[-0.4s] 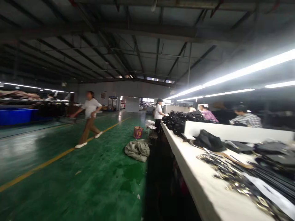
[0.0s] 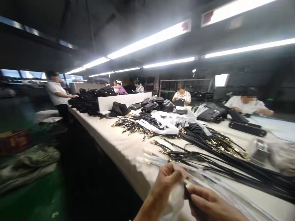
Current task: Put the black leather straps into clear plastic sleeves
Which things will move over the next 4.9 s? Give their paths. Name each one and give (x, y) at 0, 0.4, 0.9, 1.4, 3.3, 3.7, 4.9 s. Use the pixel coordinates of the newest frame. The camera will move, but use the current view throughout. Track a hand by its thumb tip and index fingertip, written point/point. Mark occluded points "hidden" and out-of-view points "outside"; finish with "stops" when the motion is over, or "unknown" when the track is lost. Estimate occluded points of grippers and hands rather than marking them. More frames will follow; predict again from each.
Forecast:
black leather strap with gold clasps: (188, 195) (190, 178) (164, 171) (171, 183) hidden (150, 216) (178, 196)
clear plastic sleeve: (177, 196) (147, 190) (150, 190) (145, 205) (129, 211) outside (162, 196)
left hand: (184, 172)/(186, 175) (151, 178)/(152, 181) (149, 183)/(149, 183) (148, 177)/(151, 192) (128, 197)/(134, 206) (133, 207)/(142, 215) (165, 197)/(168, 192)
right hand: (191, 191)/(189, 201) (180, 166)/(180, 177) (151, 183)/(153, 182) (162, 204)/(155, 185) unknown

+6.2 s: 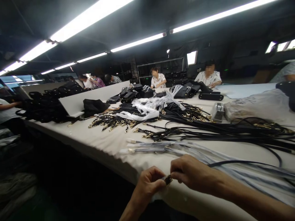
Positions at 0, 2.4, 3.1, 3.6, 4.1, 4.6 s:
black leather strap with gold clasps: (170, 179) outside (187, 130) (192, 146) (191, 149) hidden
clear plastic sleeve: (159, 192) outside (187, 130) (192, 146) (191, 149) hidden
left hand: (168, 182)/(164, 181) outside (125, 207)/(124, 213) (138, 145)/(135, 145) (157, 153)/(157, 142) (156, 148)/(156, 146)

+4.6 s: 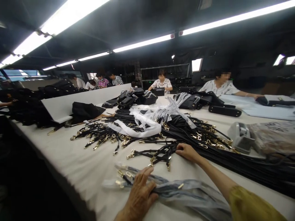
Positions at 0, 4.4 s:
left hand: (155, 194)/(155, 190) (93, 176)/(92, 170)

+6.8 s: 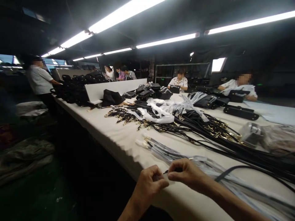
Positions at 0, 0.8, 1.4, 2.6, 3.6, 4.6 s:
black leather strap with gold clasps: (224, 174) (212, 160) (202, 161) (204, 156) (241, 176) (205, 174)
clear plastic sleeve: (165, 178) (145, 199) (141, 200) (156, 193) (153, 203) (160, 199)
left hand: (166, 183)/(161, 183) (149, 175)/(160, 194) (145, 177)/(157, 192) (162, 184)/(162, 193) (172, 188)/(169, 181) (175, 186)/(175, 184)
right hand: (170, 177)/(170, 179) (173, 163)/(167, 166) (164, 169)/(161, 171) (173, 182)/(159, 176) (178, 185)/(179, 193) (203, 182)/(204, 182)

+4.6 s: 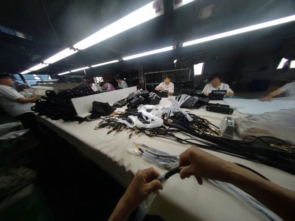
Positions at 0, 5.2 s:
left hand: (161, 186)/(161, 184) (141, 135)/(142, 136)
right hand: (182, 176)/(183, 176) (187, 131)/(187, 133)

